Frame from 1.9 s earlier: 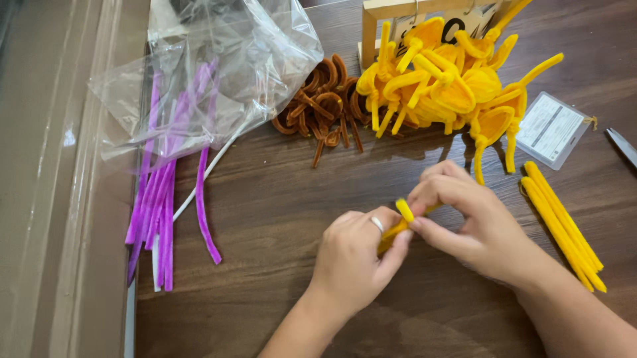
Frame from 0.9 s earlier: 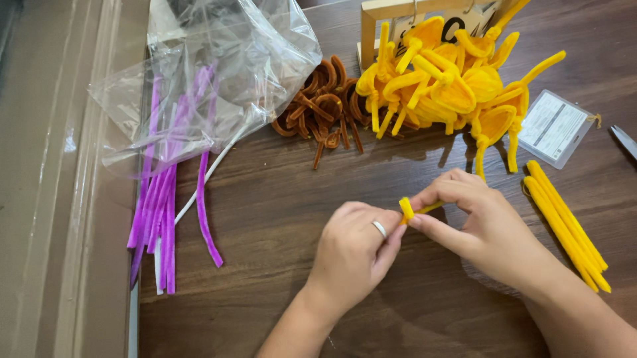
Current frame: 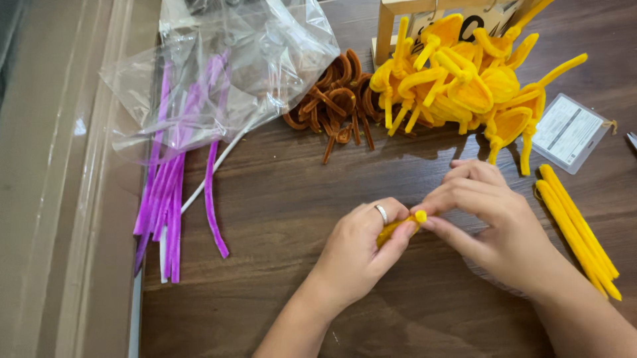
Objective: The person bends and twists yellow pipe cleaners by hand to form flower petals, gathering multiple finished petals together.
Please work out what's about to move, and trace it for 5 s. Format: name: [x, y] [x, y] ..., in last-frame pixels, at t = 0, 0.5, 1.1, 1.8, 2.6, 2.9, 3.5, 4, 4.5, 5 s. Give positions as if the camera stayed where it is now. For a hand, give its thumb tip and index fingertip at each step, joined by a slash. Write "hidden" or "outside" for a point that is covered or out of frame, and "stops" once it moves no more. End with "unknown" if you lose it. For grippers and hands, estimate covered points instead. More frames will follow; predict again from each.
yellow pipe cleaner petal: [402, 225] [394, 244] [398, 231] [392, 245] [419, 226] [419, 222] [424, 223] [411, 199] [390, 191] [445, 198]
left hand: [411, 226]/[404, 231] [401, 223]/[423, 246] [409, 232]/[408, 231] [402, 226]/[420, 253] [416, 229]/[404, 237] [417, 227]/[406, 233] [414, 226]/[412, 233] [417, 231]/[406, 188] [399, 207]/[414, 203] [427, 234]/[435, 242]
right hand: [423, 225]/[421, 219] [426, 234]/[414, 224] [421, 227]/[420, 224] [425, 238]/[417, 233] [426, 224]/[422, 223] [428, 220]/[420, 220] [425, 222]/[430, 225] [447, 198]/[444, 194] [412, 220]/[412, 216] [435, 214]/[437, 215]

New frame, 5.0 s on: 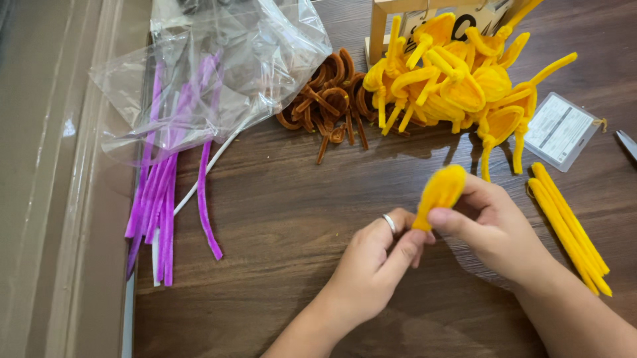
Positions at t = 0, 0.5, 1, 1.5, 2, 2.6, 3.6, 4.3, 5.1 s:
yellow pipe cleaner petal: [438, 198] [443, 211] [455, 210] [454, 223] [434, 208] [438, 204] [448, 211] [454, 217] [446, 221]
left hand: [420, 234]/[429, 242] [424, 246]/[428, 263] [429, 245]/[405, 264] [430, 244]/[432, 260] [410, 229]/[421, 238] [416, 231]/[402, 255] [428, 240]/[431, 260] [431, 245]/[419, 259] [422, 240]/[419, 252]
right hand: [428, 214]/[430, 215] [426, 222]/[430, 224] [433, 214]/[439, 231] [420, 216]/[451, 227] [419, 212]/[421, 220] [417, 211]/[426, 216] [424, 218]/[428, 222] [431, 223]/[438, 240] [430, 223]/[427, 230]

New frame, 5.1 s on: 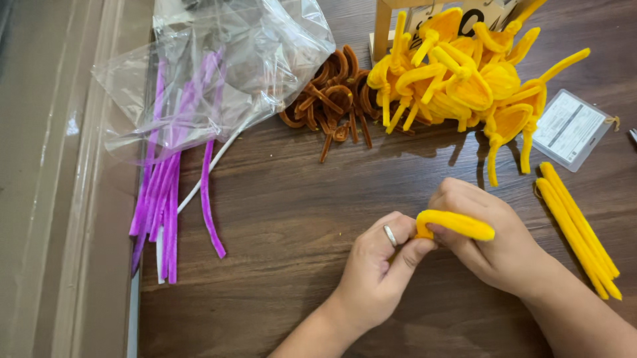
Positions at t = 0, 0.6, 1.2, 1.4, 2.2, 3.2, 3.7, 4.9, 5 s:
yellow pipe cleaner petal: [451, 222] [454, 219] [456, 221] [452, 226] [454, 232] [442, 217] [429, 212] [406, 229] [407, 229]
left hand: [426, 241]/[422, 253] [431, 245]/[411, 263] [433, 250]/[415, 266] [431, 247]/[432, 262] [432, 247]/[416, 263] [430, 238]/[434, 253] [425, 238]/[432, 238] [406, 220]/[404, 223] [403, 220]/[398, 217]
right hand: [434, 224]/[431, 230] [433, 221]/[431, 225] [435, 227]/[433, 239] [433, 224]/[428, 230] [429, 228]/[431, 221] [425, 217]/[435, 231] [416, 220]/[430, 227] unknown

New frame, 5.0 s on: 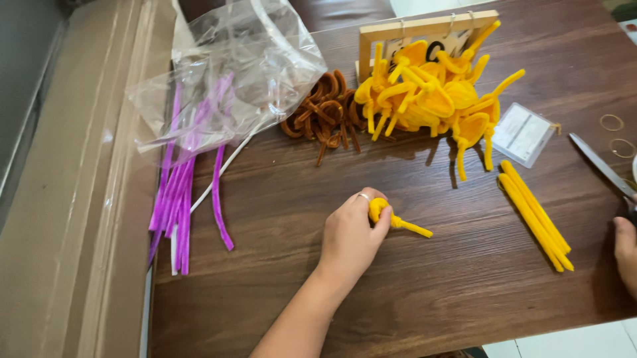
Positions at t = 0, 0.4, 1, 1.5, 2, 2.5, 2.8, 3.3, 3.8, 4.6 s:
black-handled scissors: hidden hidden [499, 234] [441, 250] [432, 248] [420, 248] [424, 247] [431, 249] stops
left hand: [386, 210]/[383, 208] [387, 216]/[379, 209] [375, 217]/[378, 205] [373, 218]/[376, 209] [375, 219]/[376, 203] [378, 221]/[375, 203] [374, 219]/[373, 200] stops

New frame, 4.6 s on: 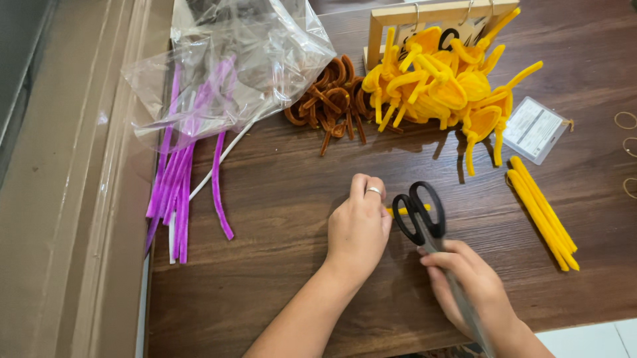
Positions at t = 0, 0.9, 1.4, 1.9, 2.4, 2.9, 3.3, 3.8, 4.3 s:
yellow pipe cleaner petal: [392, 211] [392, 200] [390, 196] [401, 197] [407, 182] [421, 194] [419, 199] [423, 198] [418, 184]
black-handled scissors: [436, 251] [539, 193] [583, 169] [591, 184] stops
left hand: [378, 212]/[379, 199] [393, 192]/[386, 185] [386, 188]/[386, 183] [399, 200]/[394, 174] [403, 203]/[408, 212] [409, 209]/[408, 226] [406, 208]/[408, 224] [410, 210]/[392, 229] [408, 199]/[412, 213]

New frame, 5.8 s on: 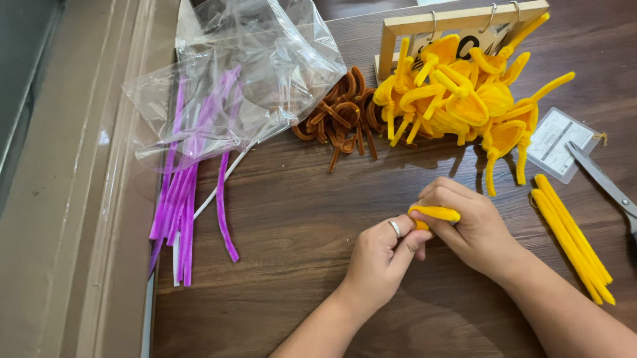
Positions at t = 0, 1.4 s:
yellow pipe cleaner petal: [432, 214] [413, 199]
left hand: [425, 232]/[419, 256] [415, 218]/[405, 211]
right hand: [418, 214]/[422, 216] [427, 195]/[429, 212]

